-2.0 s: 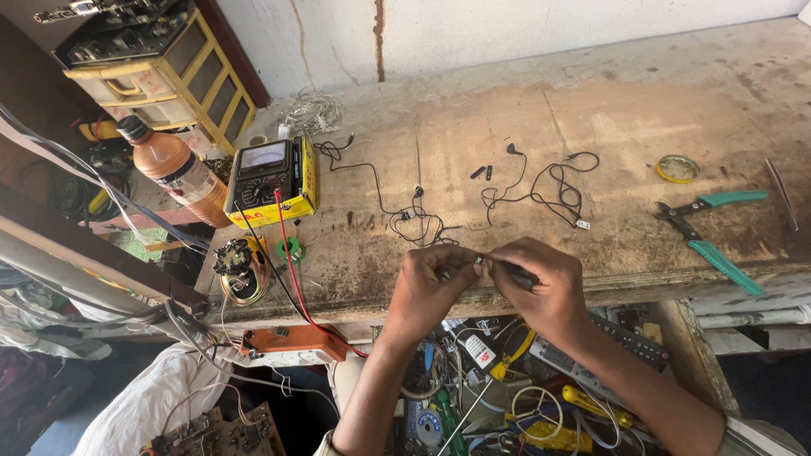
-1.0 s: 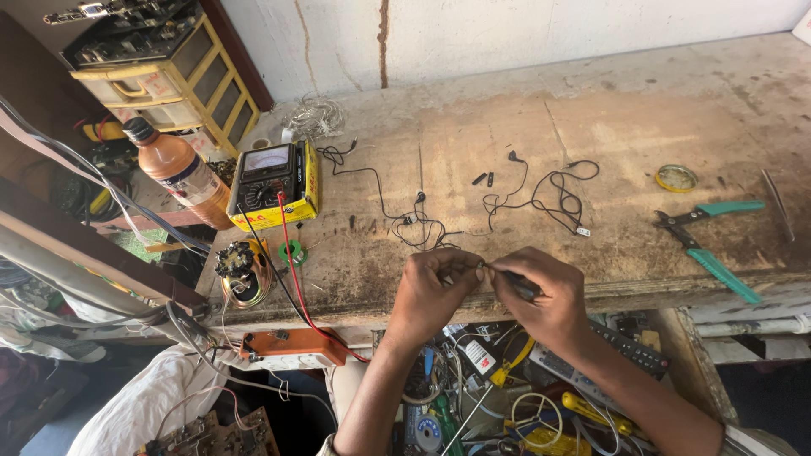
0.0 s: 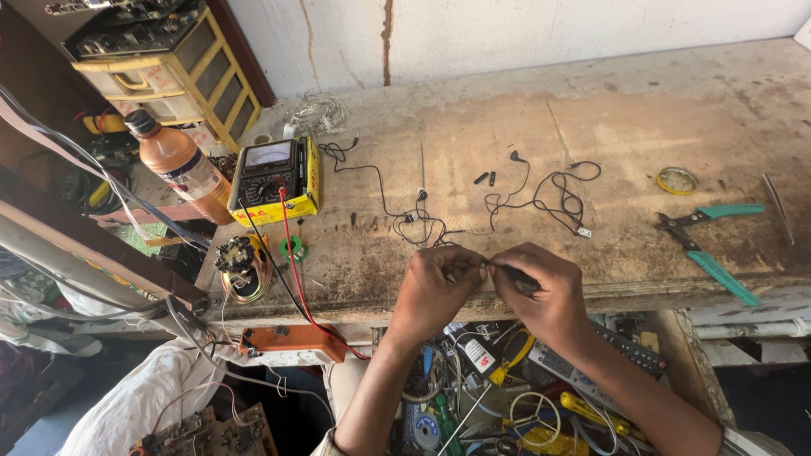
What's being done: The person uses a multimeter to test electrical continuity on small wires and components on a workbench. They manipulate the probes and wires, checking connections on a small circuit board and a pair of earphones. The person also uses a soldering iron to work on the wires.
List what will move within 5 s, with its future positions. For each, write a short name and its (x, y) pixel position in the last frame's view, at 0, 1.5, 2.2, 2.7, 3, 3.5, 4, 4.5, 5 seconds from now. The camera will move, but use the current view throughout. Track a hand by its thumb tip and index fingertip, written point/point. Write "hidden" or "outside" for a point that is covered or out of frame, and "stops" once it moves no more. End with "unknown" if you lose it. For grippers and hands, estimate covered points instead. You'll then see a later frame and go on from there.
blue utility knife: (518, 275) (522, 264) (514, 272) (510, 275) (520, 272) (619, 243) (632, 231) (644, 221) (644, 221)
black jack cable with small green circuit board: (381, 194) (375, 195) (345, 199) (346, 199) (346, 200) (388, 186) (387, 186) (389, 186) (382, 189)
left hand: (480, 274)/(481, 263) (486, 272)/(477, 256) (467, 281)/(462, 260) (461, 273)/(464, 258) (455, 271)/(461, 254) (454, 264)/(466, 248) (406, 254)/(416, 236) (410, 266)/(416, 239) (388, 260)/(383, 241)
right hand: (497, 271)/(492, 262) (500, 261)/(489, 249) (489, 272)/(487, 263) (485, 279)/(484, 267) (496, 271)/(493, 261) (596, 266)/(584, 254) (627, 222)/(617, 211) (583, 169)/(564, 153) (574, 162)/(568, 150)

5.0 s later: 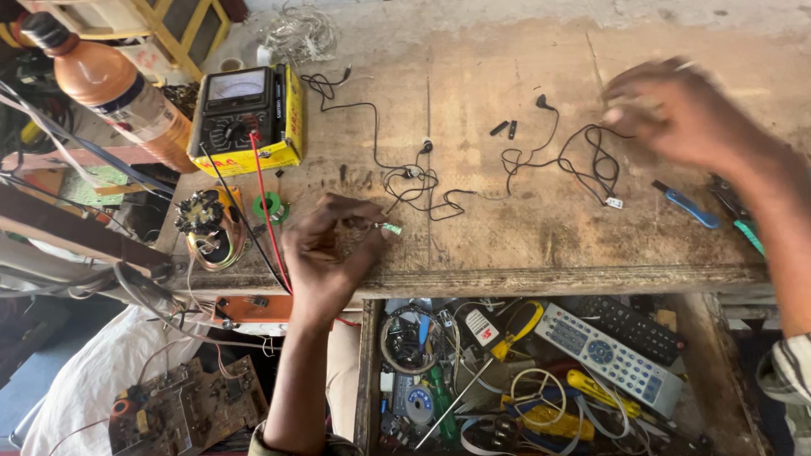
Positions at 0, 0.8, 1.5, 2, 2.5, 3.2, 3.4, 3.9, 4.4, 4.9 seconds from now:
black jack cable with small green circuit board: (376, 149) (346, 149) (378, 159) (361, 152) stops
black earphone with white tag: (580, 152) (578, 133) (617, 121) (611, 126) (607, 133) (611, 136) (610, 136) (609, 136) (611, 137) (614, 131)
silver earbuds on short black wire: (428, 187) (428, 187) (428, 187) (428, 187) (434, 205) (441, 273) (439, 284) (448, 264) (450, 248) (451, 245)
left hand: (379, 236)/(374, 215) (342, 197)/(326, 192) (349, 158)/(357, 128) (377, 170)/(386, 136) (494, 269)/(485, 258) (505, 373)/(501, 363) (514, 389)/(506, 380) (512, 334)/(508, 325) (543, 281)/(539, 272) (535, 291)/(531, 279)
right hand: (614, 122)/(608, 105) (603, 116)/(618, 82) (529, 197)/(525, 187) (578, 222)/(572, 215) (595, 242)/(589, 235) (593, 250)/(592, 242) (591, 255)/(589, 249) (588, 251)/(585, 244) (587, 247)/(583, 235) (594, 245)/(598, 228)

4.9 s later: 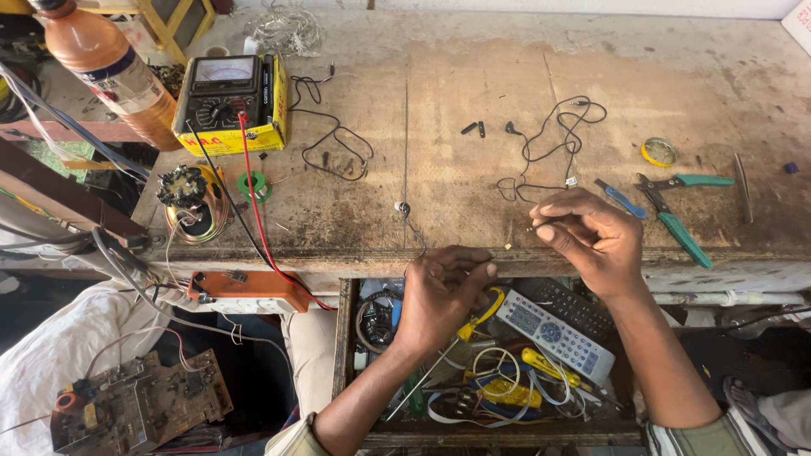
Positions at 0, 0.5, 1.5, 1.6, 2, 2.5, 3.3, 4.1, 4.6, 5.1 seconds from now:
left hand: (493, 271)/(489, 262) (486, 269)/(485, 263) (478, 262)/(478, 260) (478, 261)/(478, 260) (476, 258)/(475, 258) (478, 263)/(475, 258) (487, 269)/(488, 266) (486, 272)/(487, 266) (478, 261)/(483, 259) (471, 258)/(486, 243)
right hand: (542, 230)/(546, 214) (544, 237)/(550, 222) (513, 259)/(515, 246) (514, 259)/(516, 248) (513, 258)/(511, 243) (505, 261)/(508, 249) (504, 270)/(505, 259) (511, 263)/(504, 253) stops

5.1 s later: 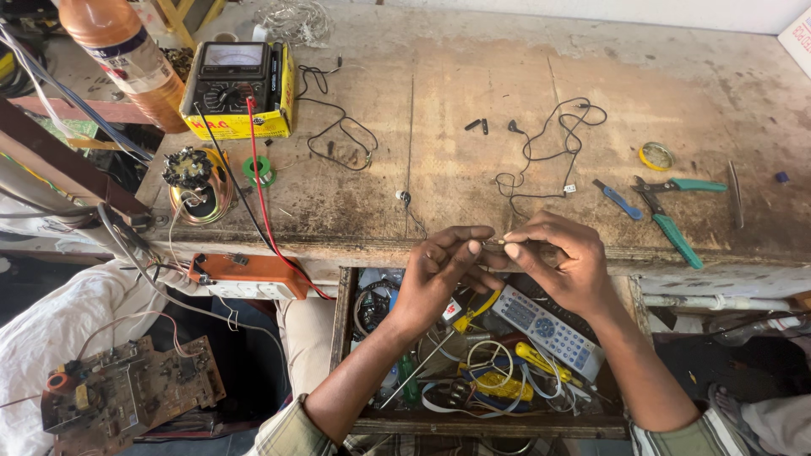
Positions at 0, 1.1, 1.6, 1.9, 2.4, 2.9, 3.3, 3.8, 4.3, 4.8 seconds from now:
black jack cable with small green circuit board: (342, 129) (342, 129) (342, 129) (342, 129) (342, 129) (342, 129) (342, 116) (342, 118) (304, 129) (288, 147)
black earphone with white tag: (558, 137) (554, 139) (553, 138) (553, 139) (551, 139) (542, 135) (561, 131) (570, 119) (555, 114) (539, 130)
left hand: (473, 245)/(488, 232) (472, 244)/(485, 231) (477, 248)/(485, 247) (476, 247)/(487, 249) (473, 248)/(483, 248) (476, 252)/(478, 239) (369, 162)/(363, 145) (365, 163)/(365, 161) (349, 223)/(358, 219) (348, 258)/(347, 249)
right hand: (511, 251)/(509, 237) (526, 249)/(514, 240) (524, 248)/(512, 238) (521, 249)/(507, 236) (517, 255)/(502, 239) (536, 227)/(528, 217) (530, 222)/(526, 211) (535, 228)/(531, 211) (527, 227)/(522, 217) (400, 262)/(390, 244)

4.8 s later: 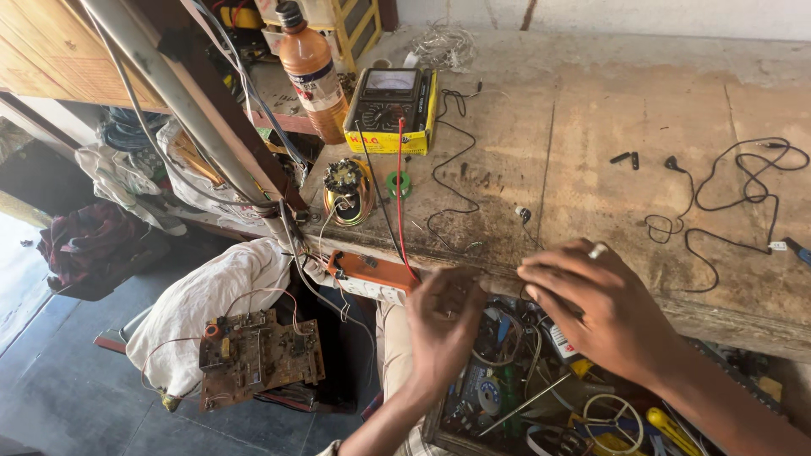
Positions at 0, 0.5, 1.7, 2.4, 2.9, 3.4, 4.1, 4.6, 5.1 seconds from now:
black jack cable with small green circuit board: (441, 171) (441, 173) (446, 192) (446, 192) (446, 192) (446, 192) (448, 174) (450, 185) (446, 199)
red multimeter probe with lead: (400, 228) (400, 228) (426, 277) (326, 335) (372, 425) (336, 434) (522, 446) (519, 450) (597, 407)
black multimeter probe with lead: (381, 209) (381, 209) (404, 243) (307, 323) (303, 363) outside (508, 432) (534, 419) (608, 348)
left hand: (483, 282)/(481, 273) (462, 254)/(461, 248) (429, 350)/(419, 326) (370, 365)/(378, 366) (332, 389)/(363, 393) (342, 421)/(364, 438) (502, 48)/(498, 43) (515, 82)/(505, 86) (440, 41)/(444, 44)
right hand: (535, 297)/(527, 278) (488, 254)/(471, 232) (476, 225)/(470, 215) (580, 299)/(581, 277) outside/(490, 438) outside outside/(527, 437) outside/(529, 447) (603, 451)/(596, 429)

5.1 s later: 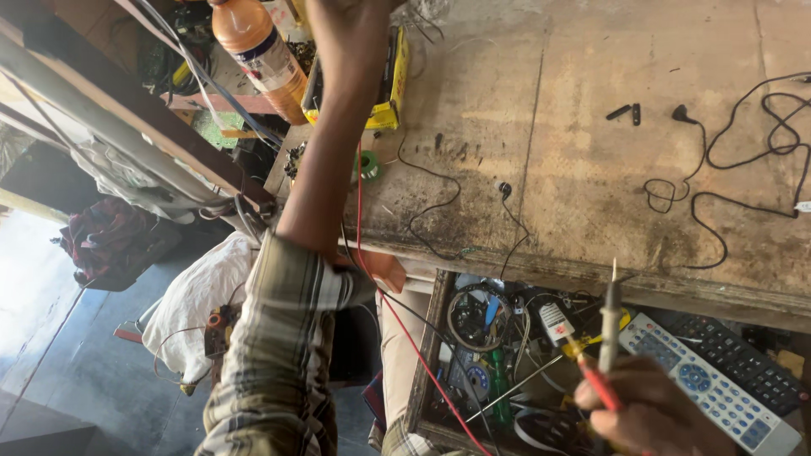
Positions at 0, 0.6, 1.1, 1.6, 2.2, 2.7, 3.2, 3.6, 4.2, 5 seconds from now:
black jack cable with small green circuit board: (424, 168) (428, 192) (421, 191) (421, 195) (420, 195) (429, 195) (428, 198) (425, 197) (425, 195) (418, 198)
red multimeter probe with lead: (598, 384) (560, 293) (518, 310) (517, 309) (518, 311) (520, 320) (540, 277) (530, 270) (524, 266) (382, 83)
black multimeter probe with lead: (611, 323) (539, 241) (481, 290) (478, 287) (477, 292) (453, 290) (448, 274) (426, 272) (424, 266) (420, 263)
left hand: outside (427, 249)/(428, 229) (429, 262)/(443, 246) (435, 264)/(444, 250) (435, 265)/(439, 251) (426, 256)/(435, 249) (450, 263)/(455, 254) (450, 259)/(453, 252) (450, 255)/(452, 245) (440, 258)/(444, 248)
right hand: (596, 436)/(589, 413) (541, 314)/(546, 294) (497, 326)/(500, 307) (499, 318)/(495, 299) (499, 315)/(495, 287) (516, 346)/(500, 301) (507, 268)/(500, 242) (502, 271)/(492, 251) (498, 268)/(490, 244) (363, 99)/(372, 81)

